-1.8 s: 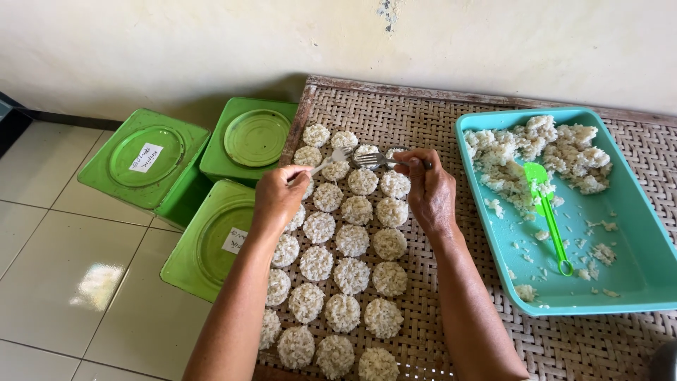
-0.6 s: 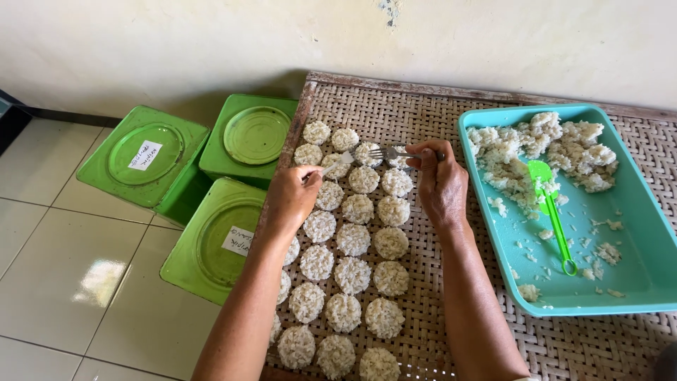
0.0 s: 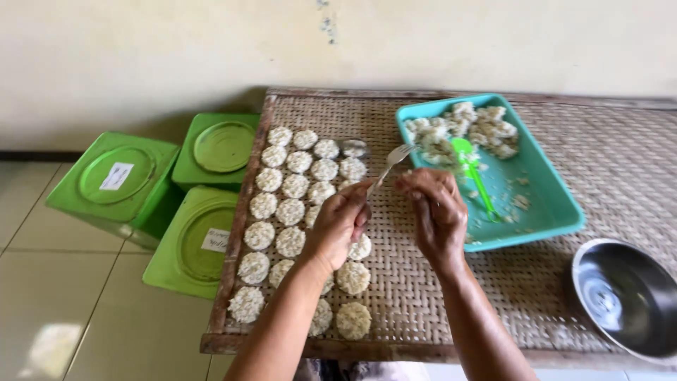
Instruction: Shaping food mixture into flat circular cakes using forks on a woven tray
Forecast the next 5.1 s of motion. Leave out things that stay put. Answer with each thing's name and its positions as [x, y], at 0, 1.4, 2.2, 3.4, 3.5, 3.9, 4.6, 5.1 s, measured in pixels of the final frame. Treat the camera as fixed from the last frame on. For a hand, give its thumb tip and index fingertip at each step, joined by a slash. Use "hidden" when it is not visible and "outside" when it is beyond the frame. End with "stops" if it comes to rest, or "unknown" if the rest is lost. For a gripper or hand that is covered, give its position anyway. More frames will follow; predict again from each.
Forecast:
metal fork: [385, 171] [481, 278] [507, 309] [353, 284] [348, 281] [344, 280] [340, 281] [318, 275]
metal fork with patterned handle: hidden [448, 291] [470, 312] [323, 309] [318, 305] [310, 298] [307, 302] [295, 301]
left hand: [362, 191]/[374, 185] [453, 292]/[460, 282] [478, 317]/[484, 313] [320, 312]/[339, 300] [317, 309]/[335, 298] [312, 306]/[328, 305] [310, 309]/[324, 299] [293, 304]/[309, 298]
right hand: [410, 186]/[399, 183] outside [633, 315]/[621, 305] [374, 142]/[364, 136] [352, 135]/[341, 133] [342, 130]/[325, 134] [343, 137]/[330, 136] [343, 125]/[340, 128]

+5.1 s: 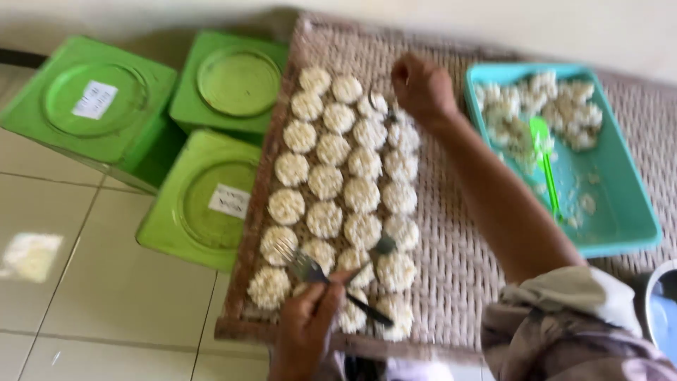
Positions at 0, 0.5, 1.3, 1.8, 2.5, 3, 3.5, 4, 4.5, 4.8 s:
metal fork: [368, 262] [370, 280] [383, 280] [371, 250] [365, 245] [364, 248] [363, 259] [385, 285] [392, 299] [395, 298]
metal fork with patterned handle: [338, 289] [333, 319] [354, 315] [342, 282] [335, 277] [331, 279] [328, 292] [350, 319] [356, 335] [359, 331]
metal ring mold: [385, 102] [457, 305] [431, 323] stops
metal ring mold: [406, 108] [406, 108] [406, 108] [409, 106] [401, 106] [401, 107] [439, 109] [474, 309] [464, 325] [466, 325]
left hand: [339, 294]/[353, 285] [339, 326]/[349, 295] [356, 320]/[366, 293] [343, 287]/[360, 266] [336, 279]/[351, 265] [335, 284]/[351, 267] [333, 299]/[344, 277] [356, 328]/[369, 304] [365, 345]/[375, 317] [366, 343]/[377, 316]
right hand: [404, 73]/[400, 76] [463, 278]/[459, 277] [440, 286]/[438, 278] [404, 106]/[408, 81] [389, 105]/[401, 88] [394, 115]/[398, 86] [434, 127]/[438, 86] [473, 322]/[472, 284] [466, 345]/[464, 307] [482, 320]/[501, 286]

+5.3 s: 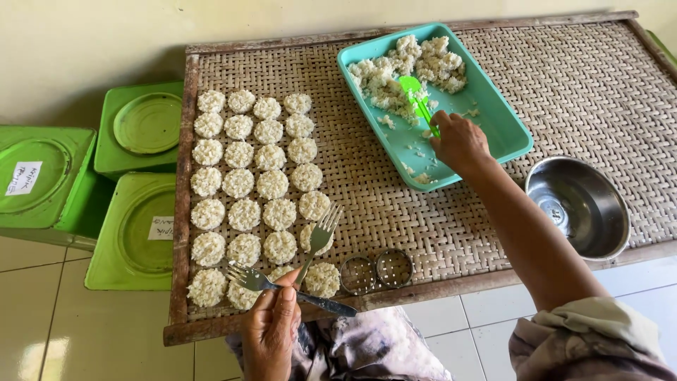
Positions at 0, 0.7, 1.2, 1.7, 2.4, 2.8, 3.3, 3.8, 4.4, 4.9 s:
metal fork: [312, 254] [315, 252] [321, 250] [325, 245] [327, 244] stops
metal fork with patterned handle: [290, 292] [290, 287] [296, 283] [301, 279] [302, 277] stops
green plastic spatula: [423, 109] [476, 103] [521, 132] [474, 111] stops
left hand: [290, 295]/[300, 275] [293, 291]/[305, 271] [300, 287]/[311, 269] [302, 283]/[314, 262] [306, 281]/[316, 263] [309, 283]/[320, 266] stops
right hand: [434, 137]/[436, 122] [510, 105]/[496, 100] [560, 127]/[543, 129] [498, 106]/[498, 111] [501, 134]/[485, 129] [506, 137]/[485, 127] [502, 133]/[479, 131] [503, 129]/[492, 130] [524, 140]/[523, 131] [583, 180]/[589, 178]

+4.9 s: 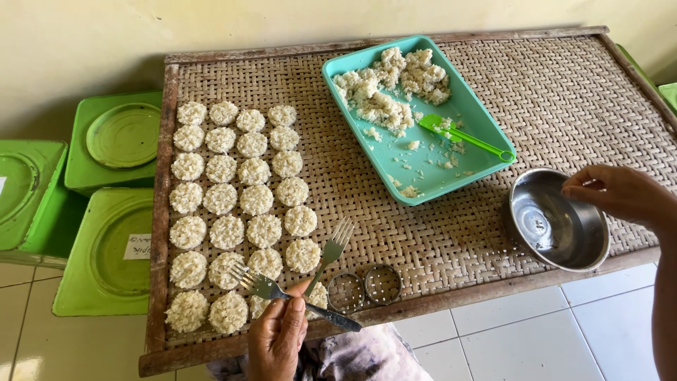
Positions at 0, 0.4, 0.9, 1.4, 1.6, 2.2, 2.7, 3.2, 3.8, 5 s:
metal fork: [322, 266] [319, 264] [319, 258] [314, 253] [313, 261] [302, 263] [313, 259] [312, 261] [306, 264] [312, 259]
metal fork with patterned handle: [295, 301] [294, 298] [293, 292] [292, 289] [288, 296] [279, 301] [288, 295] [288, 295] [284, 300] [289, 293]
green plastic spatula: [464, 137] [464, 137] [464, 137] [464, 137] [464, 137] [500, 125] [477, 106] [504, 129] [438, 100] [433, 130]
left hand: [301, 306]/[310, 283] [298, 305]/[309, 282] [299, 298]/[310, 275] [293, 295]/[303, 277] [292, 302]/[301, 281] [283, 304]/[293, 283] [291, 301]/[303, 285] [291, 301]/[303, 283] [287, 304]/[300, 288] [292, 297]/[303, 281]
right hand: [568, 194]/[574, 192] [575, 206]/[572, 208] [596, 203]/[594, 200] unknown

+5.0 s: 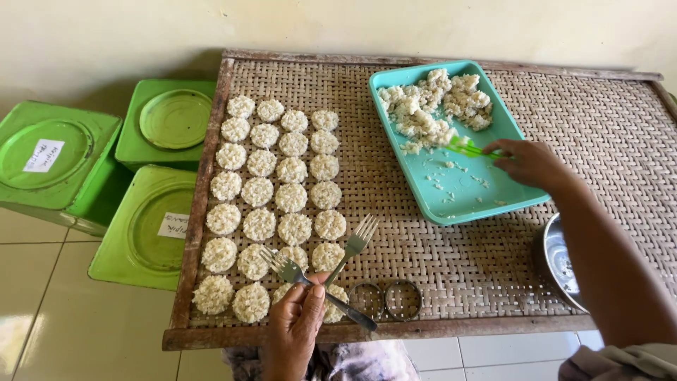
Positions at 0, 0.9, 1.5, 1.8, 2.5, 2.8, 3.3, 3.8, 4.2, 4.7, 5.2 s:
green plastic spatula: [481, 152] [514, 150] hidden hidden [501, 152] [501, 152] [501, 152] [502, 154] [500, 147] [514, 150] [495, 131]
right hand: [497, 159]/[489, 150] [519, 160]/[519, 152] [472, 125]/[448, 112] [470, 127]/[446, 112] [521, 106]/[512, 103] [672, 183]/outside [648, 279]/[630, 256] [513, 176]/[518, 163] [508, 167]/[513, 153] [534, 162]/[521, 149] [488, 137]/[488, 126]

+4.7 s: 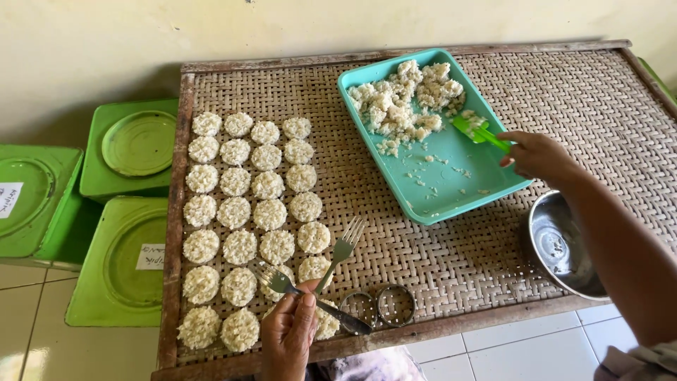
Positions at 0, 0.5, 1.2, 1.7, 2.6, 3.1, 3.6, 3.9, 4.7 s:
green plastic spatula: [492, 139] [471, 120] [480, 160] [425, 115] [481, 150] stops
left hand: [310, 302]/[321, 286] [304, 303]/[315, 284] [305, 308]/[317, 289] [310, 304]/[320, 284] [313, 305]/[325, 286] [316, 293]/[327, 276] [310, 301]/[319, 286] [315, 296]/[325, 282] [310, 318]/[319, 298]
right hand: [513, 149]/[499, 137] [465, 126]/[464, 115] [492, 164]/[483, 155] [438, 124]/[431, 122] [454, 92]/[454, 92] [478, 112]/[481, 121] [447, 93]/[439, 69] [453, 95]/[446, 75] [448, 121]/[451, 106]

